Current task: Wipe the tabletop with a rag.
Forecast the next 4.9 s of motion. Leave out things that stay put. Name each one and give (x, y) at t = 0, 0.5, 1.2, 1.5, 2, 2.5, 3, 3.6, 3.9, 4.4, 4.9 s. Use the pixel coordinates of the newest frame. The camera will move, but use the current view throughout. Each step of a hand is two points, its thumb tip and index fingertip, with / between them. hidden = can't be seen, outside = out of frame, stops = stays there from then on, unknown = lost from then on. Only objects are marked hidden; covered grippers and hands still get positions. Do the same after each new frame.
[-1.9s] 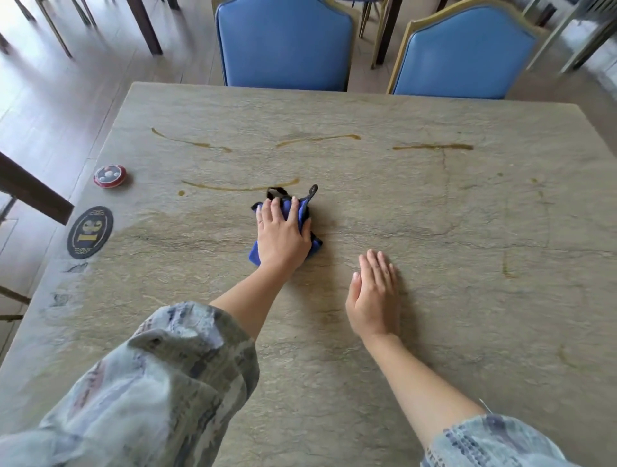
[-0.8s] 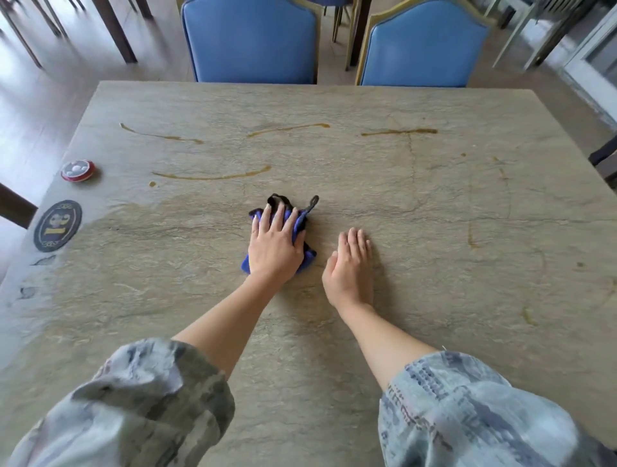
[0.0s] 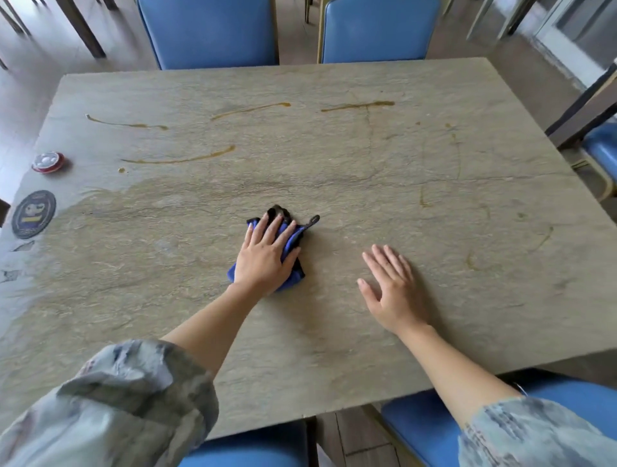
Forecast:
blue rag with black trim: (270, 250) (304, 232) (304, 189) (322, 197) (327, 219) (312, 278) (279, 325) (259, 367) (277, 367) (333, 325) (388, 340)
left hand: (296, 248)/(290, 223) (327, 229)/(323, 208) (325, 187)/(319, 168) (346, 203)/(348, 184) (350, 217)/(343, 196) (336, 270)/(321, 246) (305, 312)/(278, 288) (279, 395)/(287, 334) (302, 409)/(307, 335) (360, 318)/(334, 290) (417, 332)/(388, 303)
right hand: (360, 279)/(365, 255) (365, 277)/(368, 254) (365, 278)/(369, 253) (365, 277)/(368, 253) (365, 277)/(369, 255) (370, 281)/(371, 255) (370, 281)/(372, 256) (371, 281)/(371, 257) (371, 281)/(371, 258) (396, 281)/(382, 263) (466, 317)/(447, 294)

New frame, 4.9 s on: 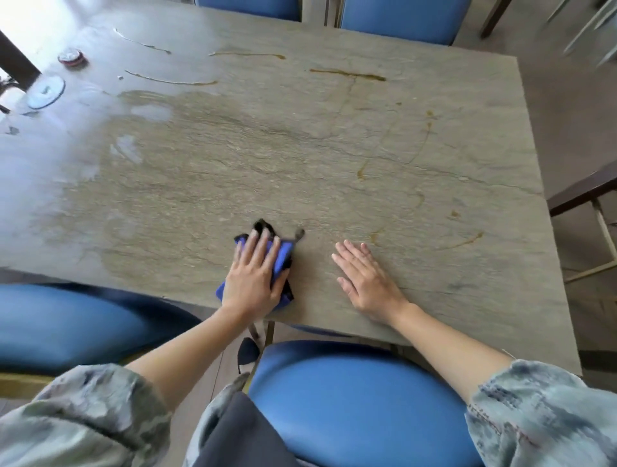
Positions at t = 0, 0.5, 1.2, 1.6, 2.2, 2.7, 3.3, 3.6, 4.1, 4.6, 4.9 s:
blue rag with black trim: (258, 269) (294, 279) (281, 220) (278, 184) (293, 148) (303, 170) (337, 219) (356, 250) (374, 241) (395, 241) (419, 194)
left hand: (286, 271)/(276, 241) (319, 289)/(316, 255) (306, 217)/(293, 195) (302, 184)/(293, 163) (315, 147)/(306, 126) (327, 174)/(323, 155) (360, 226)/(358, 202) (380, 264)/(382, 236) (398, 253)/(400, 226) (416, 254)/(422, 230) (442, 196)/(433, 174)
right hand: (340, 276)/(336, 254) (349, 279)/(346, 256) (349, 257)/(351, 235) (342, 214)/(358, 201) (343, 211)/(359, 197) (380, 232)/(390, 211) (432, 283)/(454, 266) (431, 284)/(453, 268) (437, 286)/(458, 268) (464, 278)/(468, 263) (504, 245)/(503, 232)

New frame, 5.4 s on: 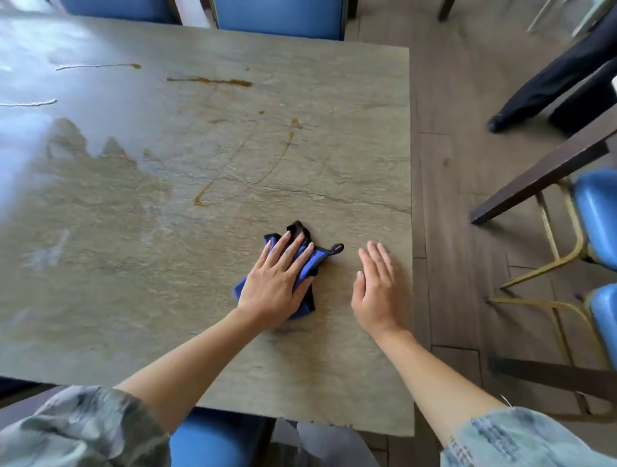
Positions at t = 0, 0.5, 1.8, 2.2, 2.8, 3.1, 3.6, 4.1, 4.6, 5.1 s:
blue rag with black trim: (281, 273) (298, 266) (157, 287) (87, 320) (235, 351) (249, 328) (261, 318) (236, 340) (286, 375) (294, 357)
left hand: (309, 275)/(307, 245) (329, 272)/(329, 242) (182, 289)/(179, 256) (111, 331)/(120, 285) (255, 385)/(274, 326) (282, 349)/(280, 299) (295, 329)/(287, 285) (270, 356)/(262, 302) (315, 412)/(313, 337) (345, 354)/(291, 308)
right hand: (362, 271)/(362, 252) (362, 272)/(363, 253) (315, 319)/(330, 300) (328, 336)/(344, 312) (363, 337)/(370, 312) (366, 337)/(374, 314) (369, 336)/(373, 314) (367, 319)/(369, 293) (355, 291)/(365, 251) (356, 291)/(365, 251)

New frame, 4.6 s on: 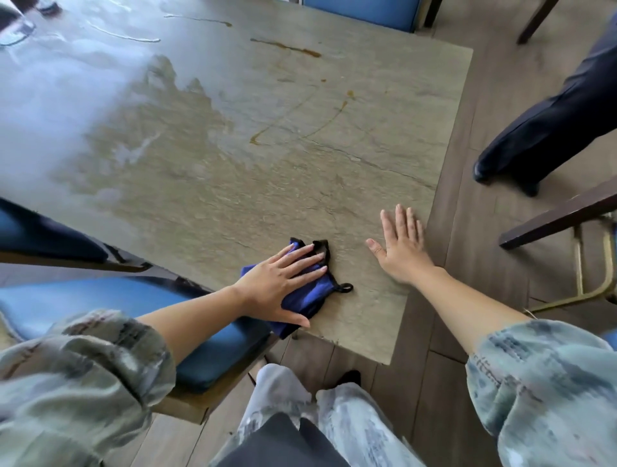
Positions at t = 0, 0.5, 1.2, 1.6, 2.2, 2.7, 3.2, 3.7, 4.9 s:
blue rag with black trim: (293, 287) (304, 275) (305, 240) (352, 309) (310, 248) (256, 196) (321, 249) (334, 259) (344, 253)
left hand: (310, 321)/(323, 265) (346, 282)/(311, 238) (341, 234)/(299, 210) (392, 307)/(349, 276) (333, 239)/(305, 219) (279, 184)/(252, 172) (349, 242)/(317, 221) (344, 233)/(307, 240) (342, 228)/(310, 240)
right hand: (368, 241)/(385, 211) (368, 241)/(385, 211) (368, 239)/(385, 210) (370, 239)/(386, 209) (370, 238)/(386, 209) (360, 193)/(365, 180) (362, 184)/(365, 172) (375, 182)/(370, 155) (369, 184)/(363, 160)

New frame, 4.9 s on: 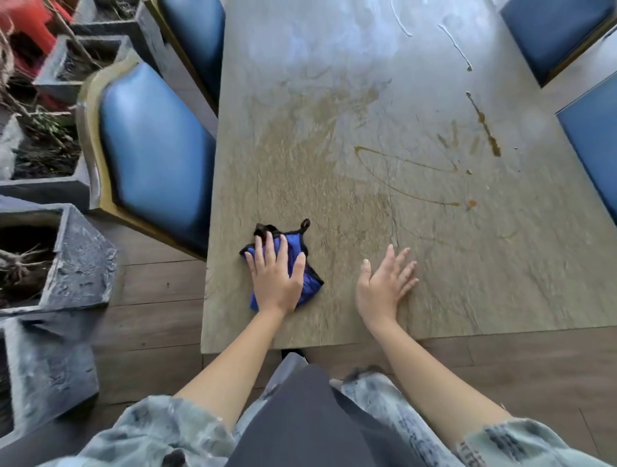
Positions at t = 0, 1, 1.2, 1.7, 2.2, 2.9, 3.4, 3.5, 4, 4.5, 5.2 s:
blue rag with black trim: (281, 269) (369, 282) (428, 265) (419, 234) (377, 166) (376, 160) (418, 208) (436, 200) (462, 217) (485, 248) (507, 281)
left hand: (298, 253)/(282, 235) (306, 275)/(304, 252) (335, 261)/(331, 240) (350, 221)/(327, 207) stops
right hand: (365, 262)/(390, 245) (352, 293)/(337, 274) (414, 276)/(396, 257) (407, 243)/(389, 233) (366, 173)/(351, 160) (364, 168)/(350, 156) (409, 219)/(390, 208) (425, 210)/(406, 199) (448, 221)/(433, 206) (472, 254)/(455, 236) (495, 285)/(480, 265)

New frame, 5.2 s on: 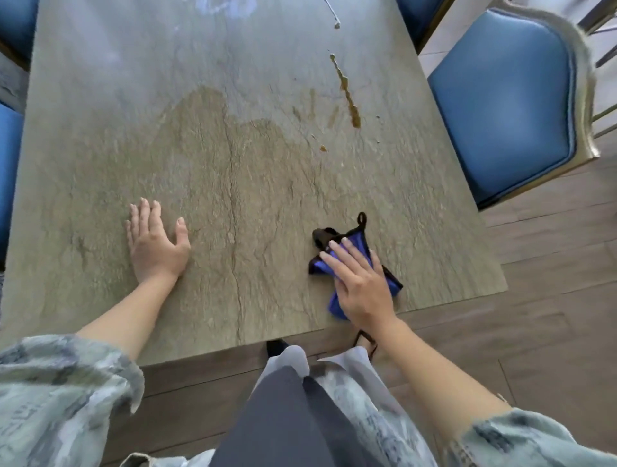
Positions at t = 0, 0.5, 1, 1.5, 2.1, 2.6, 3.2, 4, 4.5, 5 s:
blue rag with black trim: (352, 270) (362, 267) (447, 258) (447, 189) (401, 207) (417, 211) (419, 163) (327, 132) (354, 138) (356, 71)
left hand: (179, 221)/(153, 204) (287, 232)/(266, 204) (346, 231)/(310, 213) (351, 231)/(314, 207) (341, 230)/(316, 210) (344, 230)/(322, 221) (374, 210)/(343, 220) (370, 209)/(337, 217) (359, 201)/(325, 231) (349, 136)/(324, 158)
right hand: (340, 276)/(327, 254) (347, 274)/(336, 251) (433, 269)/(416, 249) (438, 196)/(418, 183) (397, 219)/(373, 214) (415, 231)/(391, 225) (419, 174)/(394, 165) (330, 142)/(306, 142) (361, 145)/(342, 156) (362, 79)/(338, 84)

